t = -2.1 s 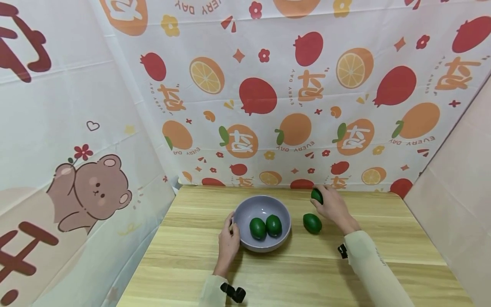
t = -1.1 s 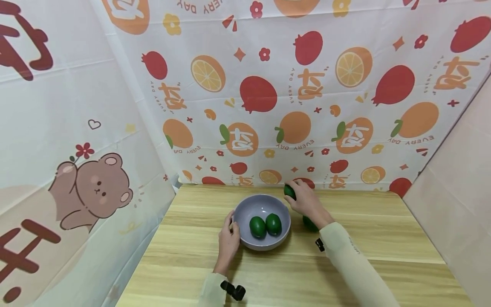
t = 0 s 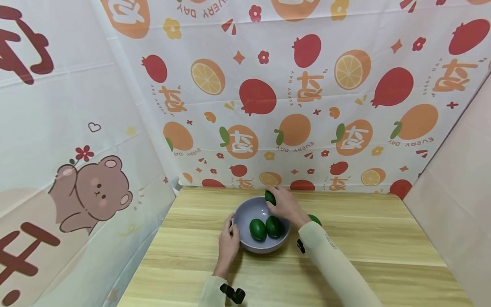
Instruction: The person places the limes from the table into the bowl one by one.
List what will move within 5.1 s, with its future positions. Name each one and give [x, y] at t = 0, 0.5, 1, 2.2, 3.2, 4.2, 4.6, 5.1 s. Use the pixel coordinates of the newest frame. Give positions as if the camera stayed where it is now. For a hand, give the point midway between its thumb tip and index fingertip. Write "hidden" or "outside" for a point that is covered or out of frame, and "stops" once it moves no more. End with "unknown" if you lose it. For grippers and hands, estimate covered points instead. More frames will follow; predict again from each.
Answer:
green lime: [271, 199] [261, 201] [258, 205] [259, 212] stops
right hand: [252, 197] [243, 198] [240, 203] [243, 208] [249, 196] [286, 192] [292, 199] [294, 210]

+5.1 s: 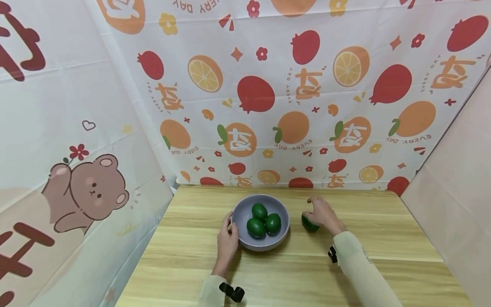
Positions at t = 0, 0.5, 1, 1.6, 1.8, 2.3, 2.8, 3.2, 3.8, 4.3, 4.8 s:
green lime: [310, 222] [310, 222] [309, 220] [308, 219] [308, 219] [309, 213] [310, 206] [310, 200] [310, 196] [307, 190] [307, 187]
right hand: [293, 208] [291, 212] [291, 215] [291, 217] [291, 217] [292, 212] [294, 206] [295, 200] [294, 195] [293, 190] [292, 187]

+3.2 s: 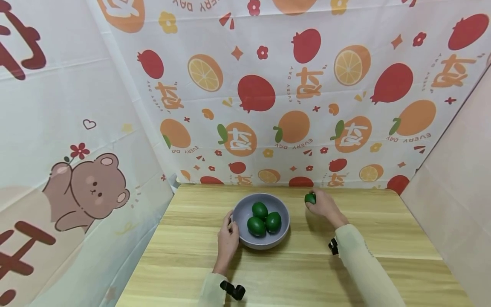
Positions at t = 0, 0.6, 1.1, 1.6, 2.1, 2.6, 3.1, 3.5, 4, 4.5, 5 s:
green lime: [311, 200] [310, 195] [308, 189] [308, 187] [305, 185] [300, 185] [293, 187] [288, 189] [279, 193] [276, 200] [271, 205]
right hand: [295, 199] [294, 195] [293, 189] [292, 186] [289, 185] [283, 184] [277, 185] [271, 188] [262, 192] [258, 200] [254, 203]

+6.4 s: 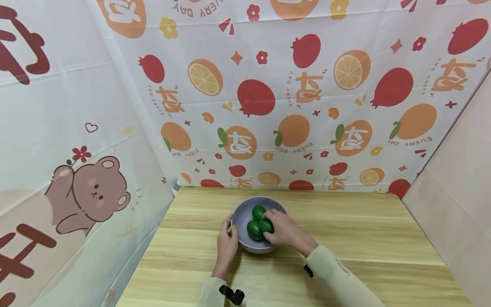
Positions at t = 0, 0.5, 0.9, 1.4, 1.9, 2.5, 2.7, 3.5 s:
green lime: [266, 228] [265, 232] [265, 233] [265, 234] [265, 235] stops

